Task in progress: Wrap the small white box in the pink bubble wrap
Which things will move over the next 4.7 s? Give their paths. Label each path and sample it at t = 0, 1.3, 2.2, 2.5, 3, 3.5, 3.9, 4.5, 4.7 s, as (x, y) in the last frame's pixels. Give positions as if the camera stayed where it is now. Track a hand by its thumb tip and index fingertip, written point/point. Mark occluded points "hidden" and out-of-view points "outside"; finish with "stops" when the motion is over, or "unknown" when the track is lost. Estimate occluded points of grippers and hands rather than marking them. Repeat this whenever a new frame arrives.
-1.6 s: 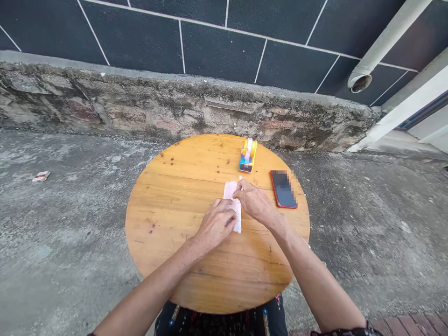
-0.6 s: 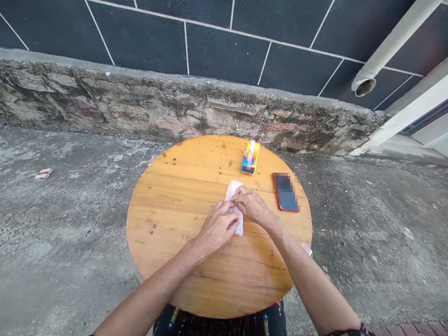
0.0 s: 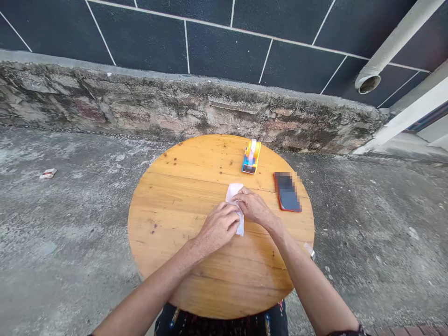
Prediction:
small white box in pink bubble wrap: (237, 209) (237, 209) (237, 210) (239, 208) (237, 207) (237, 207) (238, 208) (235, 220) (234, 221)
left hand: (237, 220)/(239, 226) (238, 220)/(239, 227) (236, 220)/(239, 227) (237, 220)/(240, 227) (237, 221)/(239, 226) (237, 220)/(240, 225) (237, 219)/(242, 224) (237, 230)/(241, 230) (233, 223)/(238, 223)
right hand: (240, 201)/(231, 201) (245, 206)/(236, 207) (243, 200)/(238, 194) (252, 215)/(243, 208) (238, 233)/(237, 209) (235, 234)/(235, 212) (239, 228)/(236, 213) (239, 239)/(236, 224) (238, 240)/(235, 224)

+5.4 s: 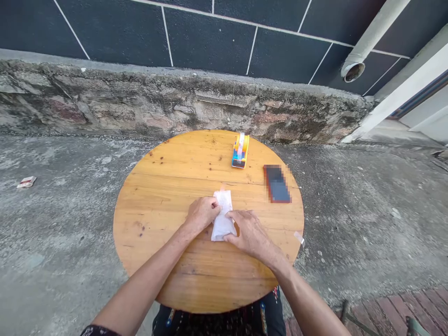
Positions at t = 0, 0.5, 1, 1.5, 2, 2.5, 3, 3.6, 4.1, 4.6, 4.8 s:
left hand: (218, 207)/(217, 212) (216, 207)/(214, 208) (202, 225)/(206, 210) (205, 220)/(211, 210) (204, 222)/(208, 216) (210, 221)/(218, 216) (211, 221)/(223, 217) (223, 207)/(219, 218) (218, 213)/(217, 218) stops
right hand: (228, 235)/(226, 219) (228, 228)/(225, 217) (227, 224)/(225, 218) (230, 231)/(223, 217) (230, 238)/(225, 222) stops

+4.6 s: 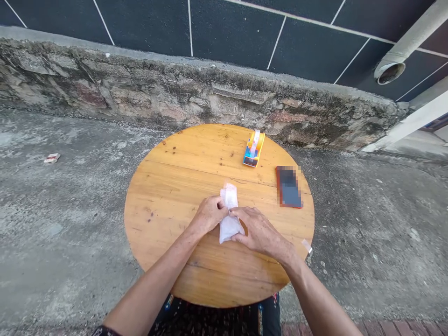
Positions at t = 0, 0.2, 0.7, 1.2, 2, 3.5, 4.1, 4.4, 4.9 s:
small white box in pink bubble wrap: (230, 217) (230, 217) (231, 217) (229, 215) (229, 215) (229, 211) (228, 209) (228, 202) (228, 200)
left hand: (225, 210)/(223, 214) (226, 209)/(224, 211) (223, 208)/(228, 213) (218, 209)/(227, 208) (224, 201)/(224, 206) (228, 227)/(233, 211) (229, 221)/(234, 206) (227, 204)/(231, 198) (226, 191)/(229, 196)
right hand: (235, 237)/(229, 217) (236, 236)/(229, 216) (237, 235)/(230, 216) (234, 233)/(229, 215) (234, 232)/(229, 214) (232, 222)/(230, 215) (231, 222)/(227, 209) (228, 213)/(224, 199) (227, 201)/(227, 193)

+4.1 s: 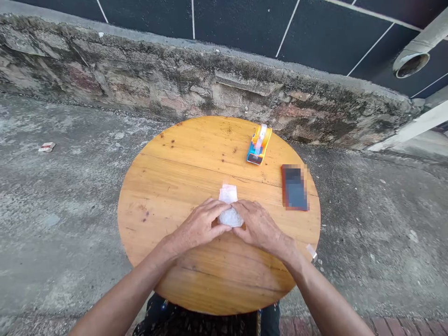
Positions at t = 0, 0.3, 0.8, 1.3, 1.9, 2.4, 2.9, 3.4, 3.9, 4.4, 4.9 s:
small white box in pink bubble wrap: (230, 212) (229, 203) (230, 201) (229, 204) (232, 212) (232, 213) (232, 211) (231, 208) (229, 202) (228, 202) (222, 213)
left hand: (230, 225)/(236, 209) (229, 207)/(233, 199) (228, 193)/(231, 196) (226, 218)/(234, 198) (224, 224)/(237, 211) (225, 224)/(238, 211) (226, 222)/(238, 205) (228, 216)/(236, 200) (229, 200)/(231, 198) (226, 197)/(235, 198) (212, 227)/(222, 211)
right hand: (232, 225)/(228, 211) (229, 216)/(226, 200) (229, 202)/(229, 194) (232, 217)/(226, 202) (237, 189)/(232, 187) (231, 190)/(224, 192) (229, 192)/(223, 194) (230, 191)/(223, 193) (240, 190)/(224, 193) (231, 212)/(225, 192) (219, 226)/(222, 210)

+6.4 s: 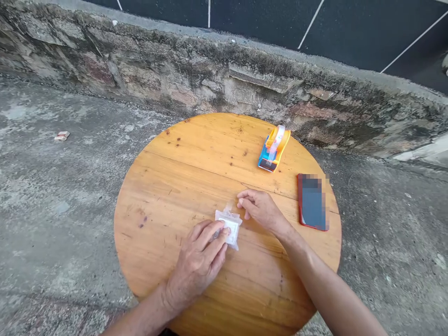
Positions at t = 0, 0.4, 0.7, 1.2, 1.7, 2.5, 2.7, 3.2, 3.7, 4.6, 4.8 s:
left hand: (220, 242)/(232, 231) (220, 242)/(231, 231) (220, 241)/(231, 230) (221, 242)/(232, 231) (220, 241)/(232, 230) (221, 241)/(232, 230) (221, 241)/(232, 231) (221, 241)/(232, 232) (222, 243)/(234, 235) (218, 241)/(212, 210) (226, 237)/(220, 205)
right hand: (243, 201)/(237, 202) (231, 202)/(229, 195) (230, 208)/(229, 208) (234, 206)/(232, 211) (234, 206)/(233, 212) (233, 216)/(229, 223) (234, 216)/(228, 225) (235, 227)/(230, 230) (253, 227)/(244, 214) (231, 243)/(240, 210) (238, 236)/(247, 207)

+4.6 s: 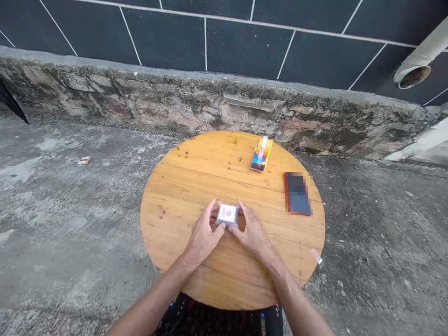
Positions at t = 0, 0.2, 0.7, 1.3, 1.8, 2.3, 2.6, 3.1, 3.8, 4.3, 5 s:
left hand: (221, 223)/(215, 200) (227, 219)/(221, 196) (228, 218)/(223, 190) (228, 221)/(224, 194) (228, 222)/(223, 194) (223, 222)/(223, 194) (224, 222)/(224, 195) (223, 222)/(223, 194) (223, 222)/(224, 195) (223, 223)/(222, 195) (223, 222)/(220, 195)
right hand: (232, 227)/(237, 200) (237, 221)/(242, 198) (237, 221)/(244, 198) (238, 222)/(246, 200) (237, 222)/(246, 200) (241, 225)/(246, 201) (240, 222)/(246, 201) (240, 222)/(246, 202) (240, 223)/(246, 202) (240, 224)/(246, 202) (245, 229)/(248, 202)

